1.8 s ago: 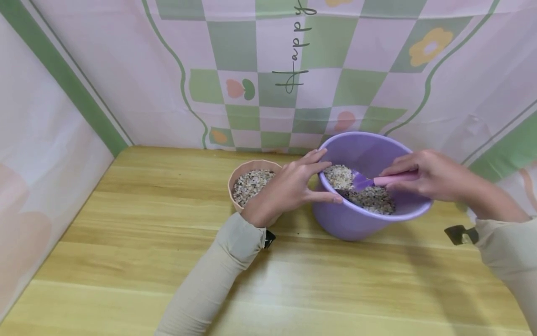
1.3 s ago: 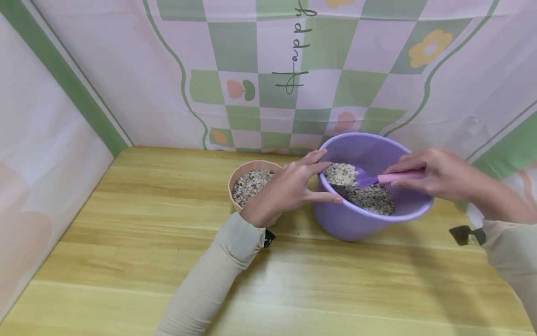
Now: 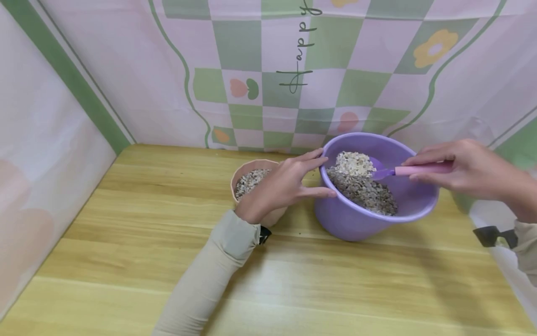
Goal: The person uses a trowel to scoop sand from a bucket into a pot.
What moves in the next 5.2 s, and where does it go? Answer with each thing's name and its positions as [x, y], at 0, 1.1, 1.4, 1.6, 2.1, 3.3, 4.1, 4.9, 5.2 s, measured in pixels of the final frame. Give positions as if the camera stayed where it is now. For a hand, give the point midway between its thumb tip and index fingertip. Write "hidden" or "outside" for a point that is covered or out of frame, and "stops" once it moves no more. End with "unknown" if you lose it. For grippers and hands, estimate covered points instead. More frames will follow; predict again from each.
purple trowel with pink handle: [389, 172] [374, 169] [365, 168] [359, 170] [345, 171] [319, 173] [302, 176] [296, 170] [292, 170]
left hand: [344, 176] [306, 177] [296, 173] [288, 173] [275, 186] [260, 188] stops
right hand: [423, 176] [407, 173] [398, 173] [391, 172] [375, 172] [342, 176] [323, 178] [314, 173] [310, 173]

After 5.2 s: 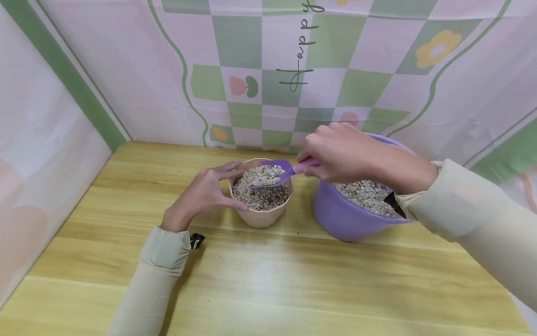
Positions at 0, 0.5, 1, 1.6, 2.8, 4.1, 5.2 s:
purple trowel with pink handle: [292, 171] [302, 164] [312, 164] [342, 157] [399, 158] [405, 189] [411, 193]
right hand: [311, 173] [327, 168] [333, 169] [365, 164] [428, 163] [422, 192] [428, 191]

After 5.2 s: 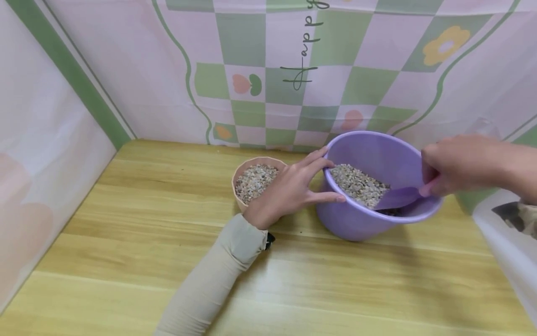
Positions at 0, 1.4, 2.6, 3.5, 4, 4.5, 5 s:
purple trowel with pink handle: [416, 193] [401, 197] [395, 195] [390, 194] [385, 194] [382, 192] [381, 191]
right hand: [435, 192] [417, 196] [409, 198] [405, 198] [402, 198] stops

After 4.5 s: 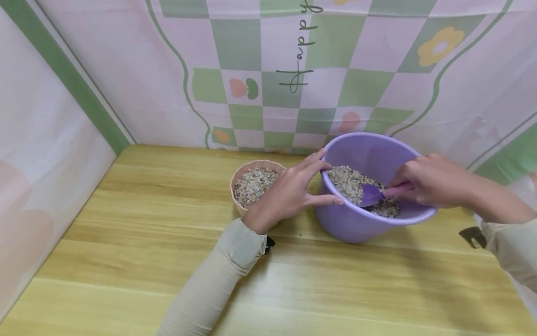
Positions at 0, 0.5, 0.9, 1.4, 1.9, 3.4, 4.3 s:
purple trowel with pink handle: [380, 193] [379, 192] [379, 192] [376, 190] [375, 190] [372, 186] [372, 182]
right hand: [400, 198] [398, 196] [397, 195] [395, 194] [395, 193] [397, 187] [399, 183]

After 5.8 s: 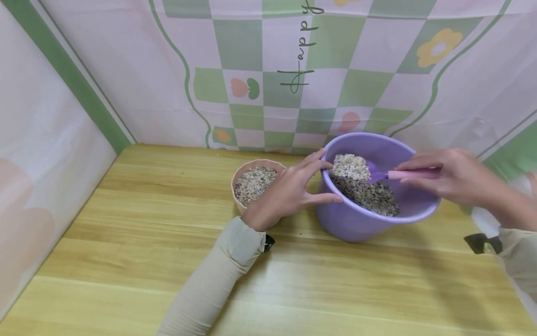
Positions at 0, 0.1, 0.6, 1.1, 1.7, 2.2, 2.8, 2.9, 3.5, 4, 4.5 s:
purple trowel with pink handle: [383, 175] [384, 174] [390, 171] [393, 168] [393, 167] [391, 165] [382, 163] [379, 163] [352, 168] [332, 170] [322, 172]
left hand: [348, 185] [348, 184] [347, 185] [346, 180] [317, 177] [284, 185] [267, 191] [265, 191] stops
right hand: [410, 179] [412, 179] [418, 176] [424, 173] [424, 170] [419, 169] [414, 167] [411, 168] [382, 170] [358, 173] [345, 175]

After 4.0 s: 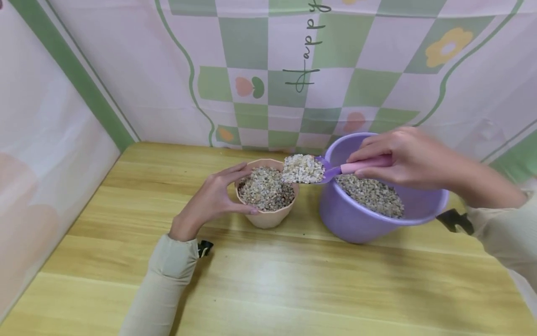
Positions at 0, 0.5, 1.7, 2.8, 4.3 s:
purple trowel with pink handle: [336, 171] [327, 172] [316, 172] [317, 163] [402, 150]
right hand: [363, 174] [350, 176] [334, 172] [334, 164] [427, 154]

